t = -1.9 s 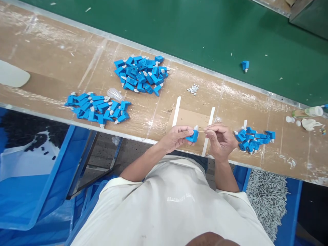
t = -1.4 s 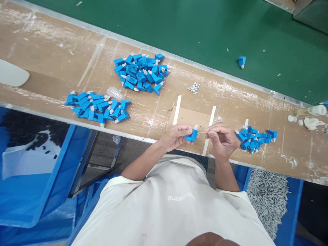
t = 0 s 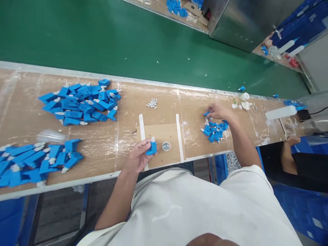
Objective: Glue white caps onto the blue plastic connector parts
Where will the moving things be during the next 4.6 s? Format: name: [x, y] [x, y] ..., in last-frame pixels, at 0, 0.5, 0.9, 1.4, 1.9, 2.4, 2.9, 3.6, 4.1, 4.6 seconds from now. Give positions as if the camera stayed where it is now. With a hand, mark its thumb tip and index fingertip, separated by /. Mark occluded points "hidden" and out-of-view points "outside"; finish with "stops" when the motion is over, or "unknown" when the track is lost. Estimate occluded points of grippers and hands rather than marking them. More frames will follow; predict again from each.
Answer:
blue connector with white tip: [152, 148] [151, 145] [150, 144] [150, 144] [150, 143] [150, 142] [153, 139] [154, 142] stops
small white cap: hidden hidden hidden hidden hidden [155, 103] [150, 100] [162, 139] [162, 139] [159, 138]
left hand: [150, 144]/[152, 142] [150, 142]/[150, 140] [150, 141]/[150, 138] [148, 141]/[151, 139] [149, 139]/[151, 140] [148, 138]/[152, 138] [150, 134]/[153, 136] [152, 138]/[156, 138] [154, 141]/[158, 137] [154, 141]/[157, 137]
right hand: [208, 115]/[207, 112] [179, 128]/[178, 126] [167, 143]/[167, 138] [166, 108]/[166, 108] [157, 104]/[157, 107] [158, 105]/[154, 107] [153, 103]/[156, 107] [162, 140]/[163, 137] [162, 140]/[165, 137] [158, 139]/[161, 138]

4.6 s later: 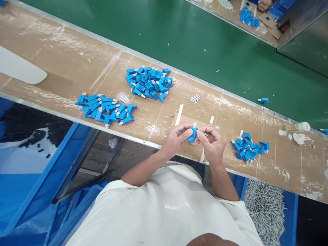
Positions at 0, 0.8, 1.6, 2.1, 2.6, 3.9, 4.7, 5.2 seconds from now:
blue connector with white tip: [192, 134] [194, 136] [158, 69] hidden hidden hidden hidden hidden
blue connector with white tip: [264, 100] [264, 100] [264, 100] [264, 100] [273, 78] [185, 129] [188, 133] [192, 140]
thin glue applicator stick: hidden hidden [201, 134] hidden hidden [197, 141] [198, 142] [204, 138]
left hand: [194, 130]/[194, 129] [198, 134]/[198, 135] [159, 71]/[160, 72] [182, 123]/[182, 123] [194, 130]/[195, 129] [185, 127]/[185, 126] [188, 130]/[186, 132] [194, 135]/[190, 141]
right hand: [197, 131]/[197, 132] [200, 135]/[197, 128] [204, 139]/[202, 134] [250, 108]/[251, 102] [235, 94]/[233, 91] [194, 140]/[191, 139] [198, 143]/[193, 145] [212, 139]/[210, 138]

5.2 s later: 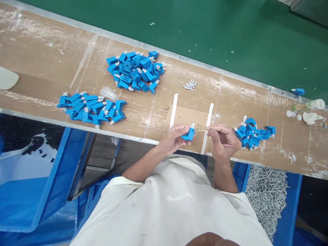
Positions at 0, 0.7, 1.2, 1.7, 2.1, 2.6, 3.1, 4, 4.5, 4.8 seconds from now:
blue connector with white tip: [189, 134] [189, 136] [186, 133] [175, 127] [171, 125] [172, 126] [190, 128] [196, 130] [195, 132] [198, 136]
thin glue applicator stick: [202, 131] [201, 131] [202, 130] [207, 111] hidden hidden hidden hidden hidden hidden
small white cap: hidden hidden hidden hidden hidden [193, 91] [205, 127] [200, 130] [200, 131] hidden
left hand: [191, 128]/[188, 135] [193, 130]/[191, 135] [188, 128]/[187, 133] [179, 123]/[179, 128] [176, 122]/[177, 126] [177, 123]/[176, 126] [193, 124]/[192, 129] [197, 127]/[197, 130] [197, 131]/[197, 132] [200, 133]/[197, 137]
right hand: [211, 131]/[209, 130] [207, 134]/[203, 133] [211, 131]/[208, 130] [207, 113]/[203, 109] [195, 88]/[191, 91] [195, 94]/[194, 97] [207, 127]/[205, 127] [200, 131]/[200, 132] [198, 133]/[200, 134] [202, 137]/[199, 131]

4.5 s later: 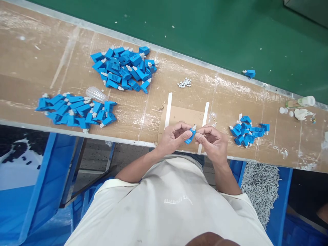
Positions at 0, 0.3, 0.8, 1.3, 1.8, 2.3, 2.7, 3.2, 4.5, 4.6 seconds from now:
blue connector with white tip: [250, 73] [250, 73] [250, 73] [250, 73] [233, 66] [196, 117] [181, 125] [174, 121] [185, 138] [185, 138]
thin glue applicator stick: hidden hidden hidden [209, 127] [205, 125] [203, 123] [200, 122] [192, 130] [197, 132] [197, 132]
left hand: [193, 133]/[192, 133] [195, 136]/[193, 138] [196, 138]/[191, 139] [144, 89]/[139, 85] [168, 122]/[169, 122] [194, 129]/[192, 115] [182, 121]/[182, 119] [176, 117]/[178, 116] [189, 132]/[188, 134] [189, 132]/[188, 134]
right hand: [194, 135]/[195, 135] [198, 139]/[195, 132] [197, 140]/[193, 129] [213, 135]/[209, 129] [232, 70]/[233, 62] [194, 120]/[192, 113] [200, 131]/[200, 121] [190, 131]/[187, 131] [206, 132]/[203, 131] [205, 132]/[200, 132]

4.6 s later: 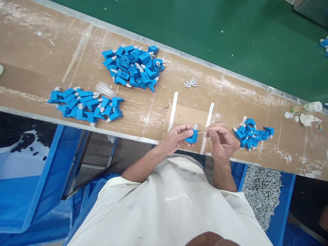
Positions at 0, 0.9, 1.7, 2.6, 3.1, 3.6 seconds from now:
blue connector with white tip: [192, 136] [180, 124] [178, 123] [187, 130] [190, 133] [189, 135]
small white cap: hidden hidden [197, 85] [201, 123] [200, 128] [196, 129]
left hand: [195, 131]/[193, 134] [182, 119]/[179, 121] [182, 120]/[179, 120] [190, 124]/[188, 124] [194, 126]/[189, 131] [195, 127]/[191, 133]
right hand: [211, 132]/[206, 132] [202, 127]/[198, 126] [198, 87]/[195, 87] [202, 122]/[202, 123] [202, 127]/[200, 128] [198, 132]/[196, 132]

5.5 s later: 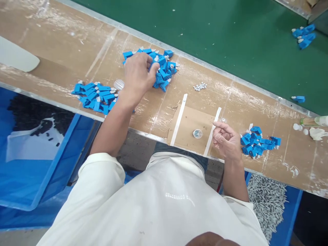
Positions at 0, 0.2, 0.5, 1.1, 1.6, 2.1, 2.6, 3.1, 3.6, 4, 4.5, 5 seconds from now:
blue connector with white tip: [256, 130] [256, 130] [256, 130] [256, 130] [256, 130] [261, 128] [246, 133] [212, 117] [213, 117] [192, 113] [180, 114] [181, 117]
blue connector with white tip: [299, 99] [299, 99] [299, 99] [299, 99] [299, 99] [299, 99] [299, 99] [273, 85] [274, 86] stops
right hand: [214, 135]/[213, 125] [219, 134]/[218, 127] [219, 136]/[219, 131] [241, 153]/[242, 148] [265, 147]/[263, 146] [258, 130]/[254, 126] [240, 136]/[249, 122] [266, 90]/[268, 85] unknown

